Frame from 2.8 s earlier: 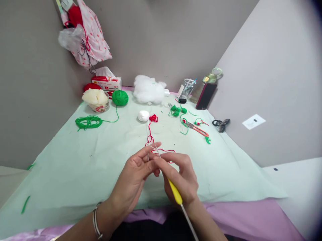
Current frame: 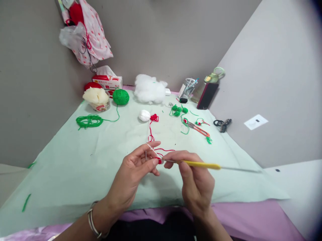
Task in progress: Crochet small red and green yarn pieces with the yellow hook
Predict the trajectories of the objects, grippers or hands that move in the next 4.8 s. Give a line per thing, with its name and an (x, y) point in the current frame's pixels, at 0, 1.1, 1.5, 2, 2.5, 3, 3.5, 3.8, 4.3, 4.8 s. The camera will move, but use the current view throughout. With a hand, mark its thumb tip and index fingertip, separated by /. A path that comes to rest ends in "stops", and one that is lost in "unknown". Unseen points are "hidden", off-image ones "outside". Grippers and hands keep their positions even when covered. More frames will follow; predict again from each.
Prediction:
yellow-handled crochet hook: (202, 165) (199, 160) (200, 158) (192, 164) (195, 159) (200, 171) (192, 164) (196, 169) (195, 154) (174, 190)
right hand: (181, 161)/(170, 159) (179, 157)/(171, 156) (183, 158)/(171, 158) (175, 158)/(167, 157) (178, 155)/(169, 155) (175, 164)/(166, 160) (174, 159)/(165, 158) (176, 160)/(168, 156) (183, 155)/(173, 157) (167, 167)/(159, 162)

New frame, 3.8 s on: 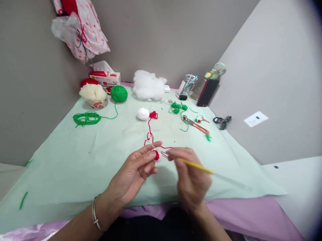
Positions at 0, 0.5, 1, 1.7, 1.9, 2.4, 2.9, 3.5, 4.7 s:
yellow-handled crochet hook: (196, 166) (195, 151) (174, 187) (202, 155) (194, 157) (185, 183) (193, 164) (194, 150) (200, 155)
small red and white crochet piece: (156, 155) (159, 160) (157, 159) (156, 154) (160, 158) (158, 156) (163, 159) (163, 159) (156, 156)
left hand: (159, 151)/(161, 142) (163, 156)/(162, 142) (162, 154)/(162, 143) (162, 152)/(163, 142) (164, 155)/(164, 142) (164, 154)/(160, 139) (166, 154)/(164, 141) (165, 156)/(165, 146) (161, 151)/(162, 143)
right hand: (175, 157)/(167, 153) (183, 152)/(172, 154) (167, 165)/(158, 159) (182, 153)/(174, 152) (176, 151)/(169, 150) (167, 166)/(158, 159) (169, 158)/(161, 153) (181, 150)/(172, 152) (181, 154)/(173, 152)

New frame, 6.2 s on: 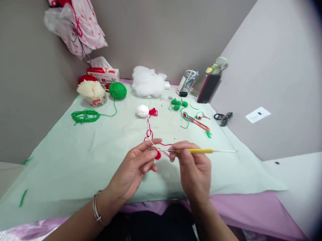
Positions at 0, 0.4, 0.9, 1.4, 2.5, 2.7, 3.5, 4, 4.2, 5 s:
yellow-handled crochet hook: (196, 151) (198, 150) (191, 156) (196, 154) (202, 172) (199, 175) (202, 158) (199, 157) (193, 148) (202, 158)
right hand: (179, 150)/(171, 149) (183, 151)/(172, 151) (177, 152)/(168, 152) (177, 152)/(168, 151) (178, 162)/(168, 158) (177, 162)/(166, 159) (183, 152)/(175, 152) (181, 152)/(172, 151) (185, 148)/(175, 152) (185, 156)/(173, 157)

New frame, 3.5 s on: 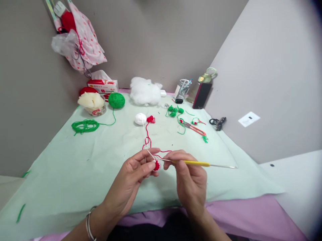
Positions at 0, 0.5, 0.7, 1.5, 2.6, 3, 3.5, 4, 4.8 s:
yellow-handled crochet hook: (195, 163) (192, 163) (187, 154) (196, 164) (196, 160) (187, 153) (194, 175) (179, 201) (179, 207)
small red and white crochet piece: (156, 165) (160, 165) (158, 166) (158, 165) (153, 162) (160, 165) (156, 163) (151, 158) (151, 157)
left hand: (158, 160)/(160, 149) (160, 161)/(159, 145) (160, 161)/(159, 147) (158, 162)/(158, 152) (157, 157)/(159, 148) (161, 162)/(162, 151) (156, 162)/(157, 153) (147, 161)/(152, 152) (150, 158)/(149, 148)
right hand: (179, 159)/(170, 159) (176, 158)/(168, 158) (180, 154)/(171, 159) (180, 162)/(169, 164) (177, 158)/(168, 157) (179, 153)/(171, 157) (174, 169)/(163, 164) (158, 179)/(154, 169) (159, 179)/(154, 170)

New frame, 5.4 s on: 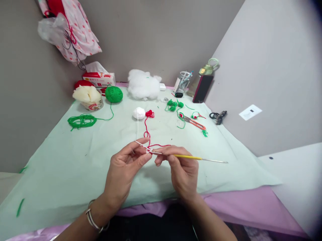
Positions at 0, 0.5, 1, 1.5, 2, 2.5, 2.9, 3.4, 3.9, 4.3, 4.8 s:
yellow-handled crochet hook: (187, 157) (189, 178) (193, 176) (200, 171) (188, 159) (191, 156) (187, 151) (189, 151) (193, 156) (204, 154) (197, 157)
small red and white crochet piece: (150, 151) (151, 152) (154, 161) (151, 158) (160, 164) (155, 163) (154, 164) (153, 161) stops
left hand: (151, 152)/(148, 139) (151, 154)/(152, 143) (156, 156)/(157, 144) (150, 156)/(154, 140) (159, 163)/(162, 146) (160, 160)/(161, 140) (160, 161)/(163, 145) (159, 158)/(158, 143) (163, 158)/(163, 149) (157, 152)/(158, 150) (158, 153)/(156, 155)
right hand: (169, 154)/(162, 154) (164, 164)/(155, 160) (170, 165)/(160, 160) (178, 165)/(170, 163) (173, 158)/(165, 159) (180, 154)/(171, 156) (180, 150)/(174, 154) (177, 151)/(168, 155) (173, 152)/(167, 152) (184, 150)/(176, 150) (176, 152)/(169, 154)

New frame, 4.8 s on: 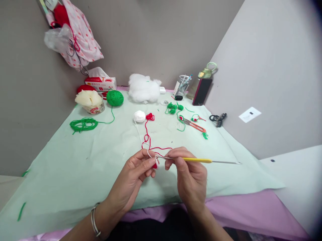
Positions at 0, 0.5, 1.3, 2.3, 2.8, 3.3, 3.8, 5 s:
yellow-handled crochet hook: (197, 160) (195, 160) (184, 164) (214, 160) (205, 161) (196, 162) (175, 161) (172, 163)
small red and white crochet piece: (155, 164) (155, 165) (159, 164) (207, 171) (192, 174) (185, 175) (162, 176) (156, 180)
loose coil of green yarn: (84, 125) (84, 125) (84, 125) (84, 125) (83, 123) (85, 118) hidden (96, 120)
left hand: (158, 156)/(156, 158) (159, 156)/(156, 159) (160, 160)/(151, 137) (98, 133)/(94, 137) (85, 121)/(83, 123) (84, 98)/(85, 101) (122, 125)/(122, 129) (144, 155)/(149, 145)
right hand: (176, 155)/(168, 157) (175, 156)/(167, 159) (166, 159)/(163, 157) (211, 163)/(208, 167) (197, 166)/(194, 170) (188, 167)/(186, 170) (162, 169)/(160, 170) (153, 169)/(155, 172)

